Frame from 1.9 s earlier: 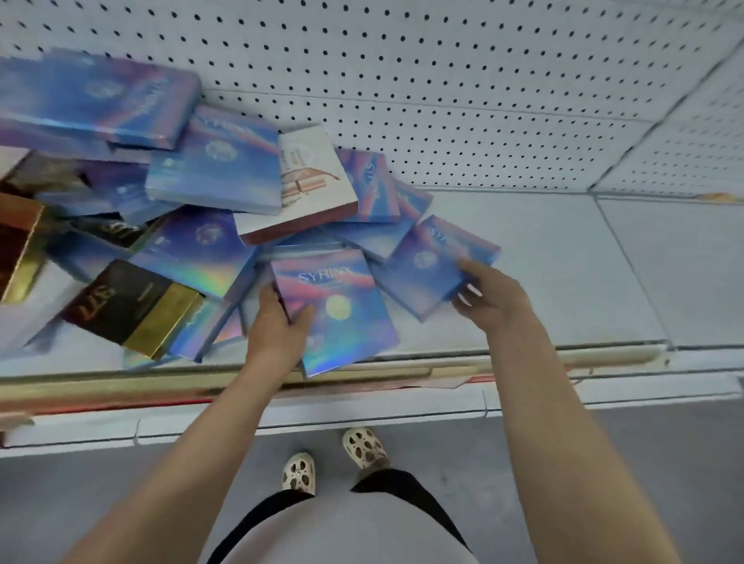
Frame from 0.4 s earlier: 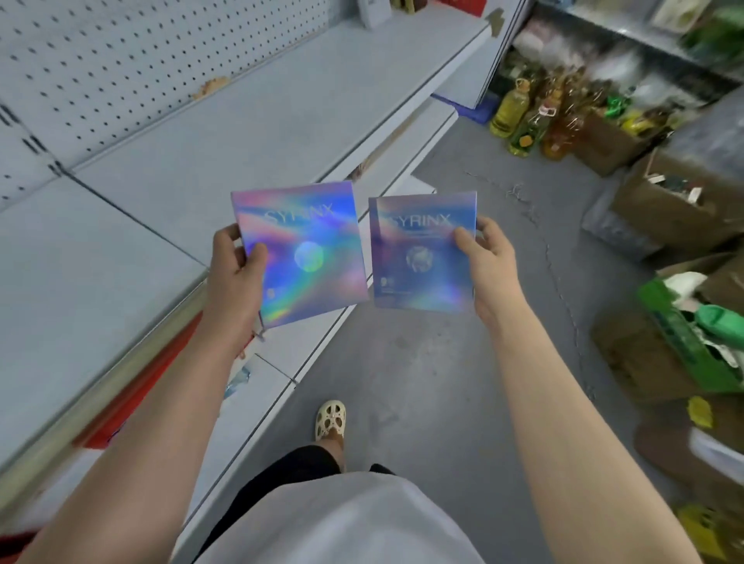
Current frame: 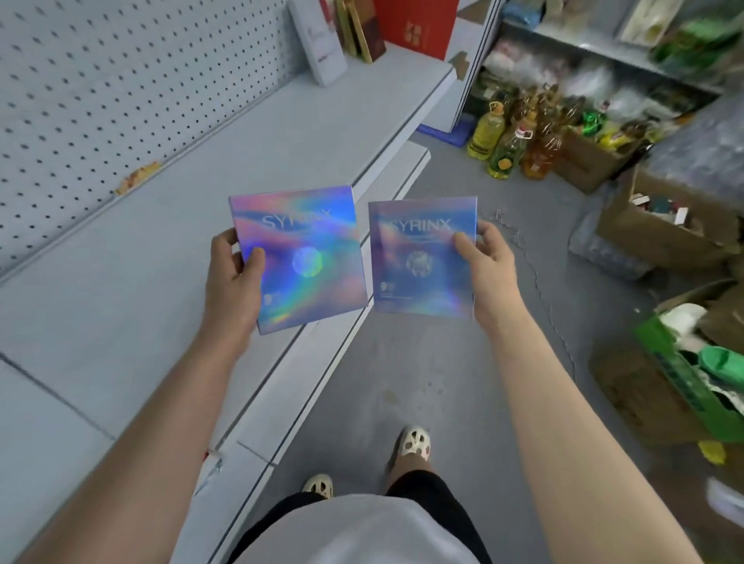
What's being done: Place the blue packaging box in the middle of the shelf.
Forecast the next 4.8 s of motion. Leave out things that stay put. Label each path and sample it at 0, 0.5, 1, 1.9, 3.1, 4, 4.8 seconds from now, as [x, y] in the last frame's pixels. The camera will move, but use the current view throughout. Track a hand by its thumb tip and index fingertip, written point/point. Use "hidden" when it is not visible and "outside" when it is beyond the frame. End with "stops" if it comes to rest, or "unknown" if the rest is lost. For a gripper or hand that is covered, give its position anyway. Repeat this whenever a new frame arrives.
blue holographic SYRINX box: [301, 258] [349, 165] [299, 115] [278, 99] [275, 71] stops
blue holographic SYRINX box: [422, 257] [433, 128] [358, 62] [269, 68] [246, 30] [246, 30] hidden
left hand: [257, 251]/[249, 235] [316, 160]/[306, 149] [270, 114]/[257, 106] [256, 105]/[244, 100] [279, 106]/[253, 90] [282, 205]/[271, 196] outside
right hand: [455, 237]/[457, 229] [451, 111]/[449, 108] [368, 47]/[365, 38] [277, 46]/[271, 45] [281, 53]/[267, 30] [279, 138]/[267, 144] outside

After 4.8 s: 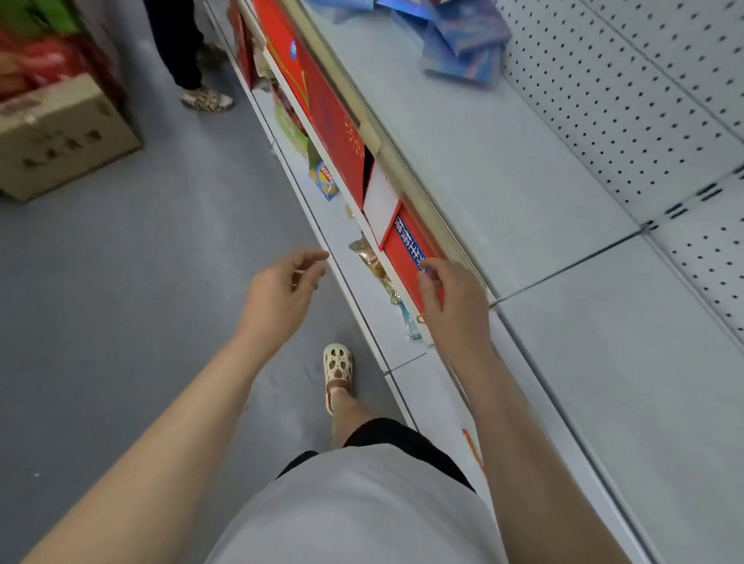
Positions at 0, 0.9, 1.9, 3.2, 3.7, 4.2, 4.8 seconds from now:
blue holographic SYRINX box: hidden outside outside outside outside [284, 87] [497, 310]
blue holographic SYRINX box: hidden outside outside outside outside [226, 154] [429, 445]
left hand: [316, 267]/[328, 258] outside outside outside outside [374, 112]/[354, 109] [589, 319]/[569, 321]
right hand: [423, 273]/[421, 266] outside outside outside [298, 59]/[300, 73] [274, 252]/[273, 269] outside

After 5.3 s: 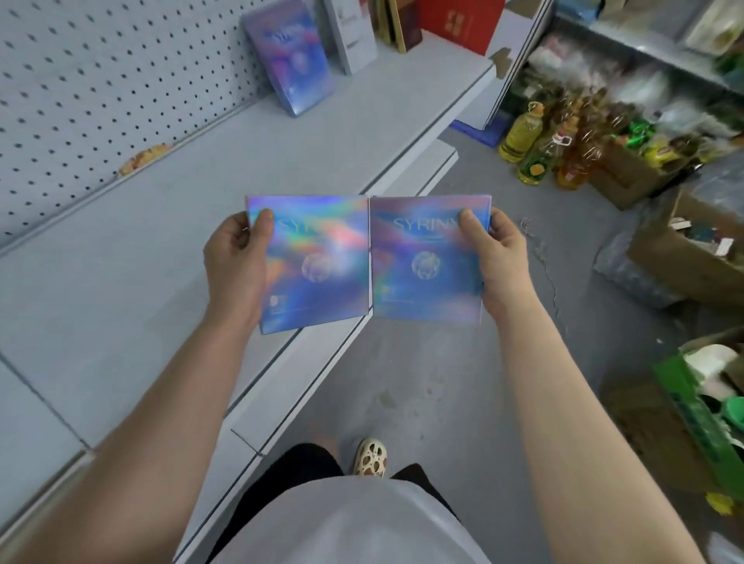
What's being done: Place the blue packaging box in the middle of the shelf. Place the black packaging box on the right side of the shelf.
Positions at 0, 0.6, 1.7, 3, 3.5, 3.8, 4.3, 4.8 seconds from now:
blue holographic SYRINX box: [312, 263] [290, 132] [309, 96] [306, 84] [314, 79] stops
blue holographic SYRINX box: [428, 259] [383, 65] [331, 25] outside outside outside hidden hidden
left hand: [268, 211]/[272, 227] [247, 80]/[255, 89] [277, 60]/[278, 67] [316, 108]/[292, 93] [280, 153]/[270, 143] [234, 320]/[216, 310] outside outside
right hand: [461, 215]/[457, 219] [398, 45]/[400, 52] [320, 32]/outside [320, 55]/[303, 28] [293, 70]/[281, 76] [245, 206]/[231, 215] [56, 476]/[44, 481] outside

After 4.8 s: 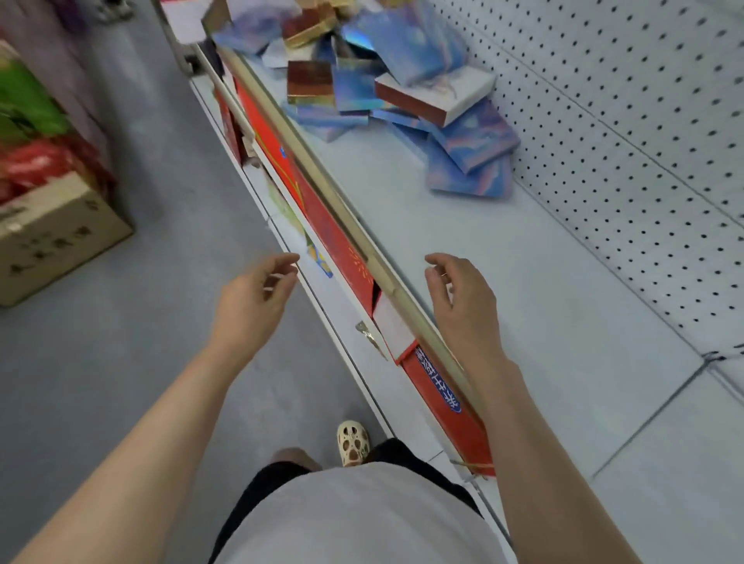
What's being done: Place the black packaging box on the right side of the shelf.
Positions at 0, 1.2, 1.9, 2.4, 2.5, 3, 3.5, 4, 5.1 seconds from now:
black and gold 377 box: [309, 23] [309, 23] [312, 19] outside outside [299, 34] [322, 183] [415, 401] outside
black and gold 377 box: hidden outside outside outside outside [302, 107] [275, 298] outside hidden
left hand: [291, 275]/[300, 259] [273, 14]/[281, 2] [296, 38]/[301, 17] outside outside [293, 34]/[298, 36] [317, 182]/[320, 174] [408, 384]/[418, 376] outside
right hand: [435, 271]/[428, 261] outside outside outside outside [302, 107]/[309, 116] [275, 315]/[280, 332] outside unknown

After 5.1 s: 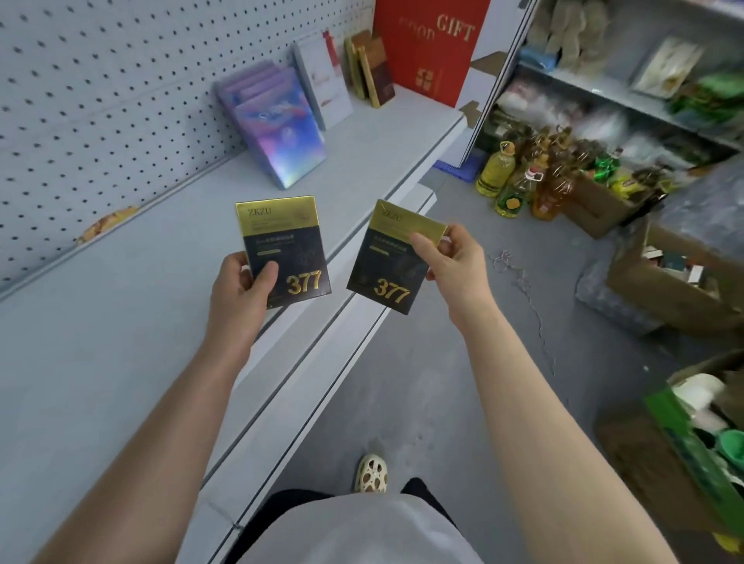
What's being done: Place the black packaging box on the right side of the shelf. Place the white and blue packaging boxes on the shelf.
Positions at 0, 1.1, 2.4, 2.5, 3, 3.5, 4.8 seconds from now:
black and gold 377 box: [285, 250] [374, 94] [405, 74] [401, 72] [397, 72] [408, 55] hidden
black and gold 377 box: [395, 256] [418, 72] [377, 56] [377, 56] [377, 56] [377, 56] hidden
left hand: [273, 261]/[265, 255] [368, 106]/[361, 101] [400, 100]/[384, 93] [402, 102]/[385, 92] [399, 104]/[382, 91] [374, 128]/[371, 119] outside
right hand: [418, 236]/[424, 237] [420, 60]/[423, 55] [402, 65]/[397, 56] [401, 69]/[393, 55] [396, 67]/[386, 53] [381, 74]/[375, 77] outside

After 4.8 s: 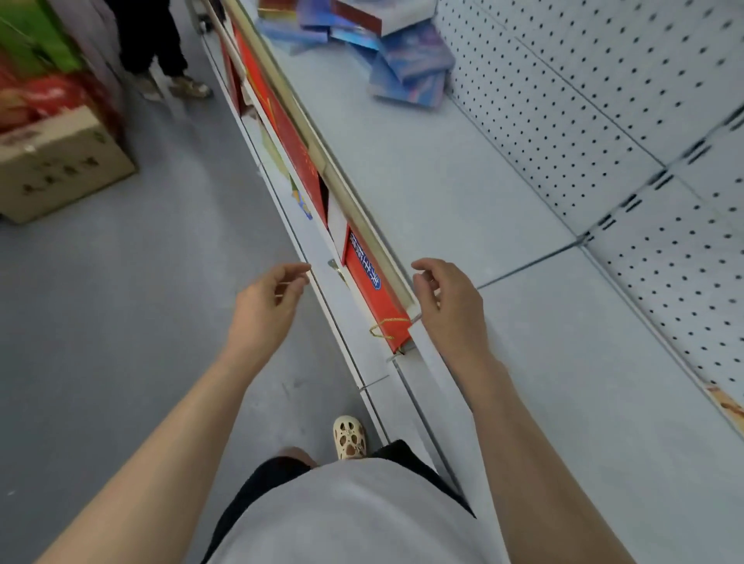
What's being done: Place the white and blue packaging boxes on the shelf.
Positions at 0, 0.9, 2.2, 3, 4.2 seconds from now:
blue holographic SYRINX box: hidden outside outside outside [339, 81]
white box with rose-gold cosmetic picture: [389, 12] [389, 12] [374, 0] [347, 28] [322, 186]
left hand: [299, 280]/[311, 270] [265, 15]/[275, 9] outside outside [314, 94]/[323, 76]
right hand: [423, 277]/[414, 267] [361, 20]/[365, 16] outside/[383, 9] outside/[374, 10] [321, 193]/[336, 209]

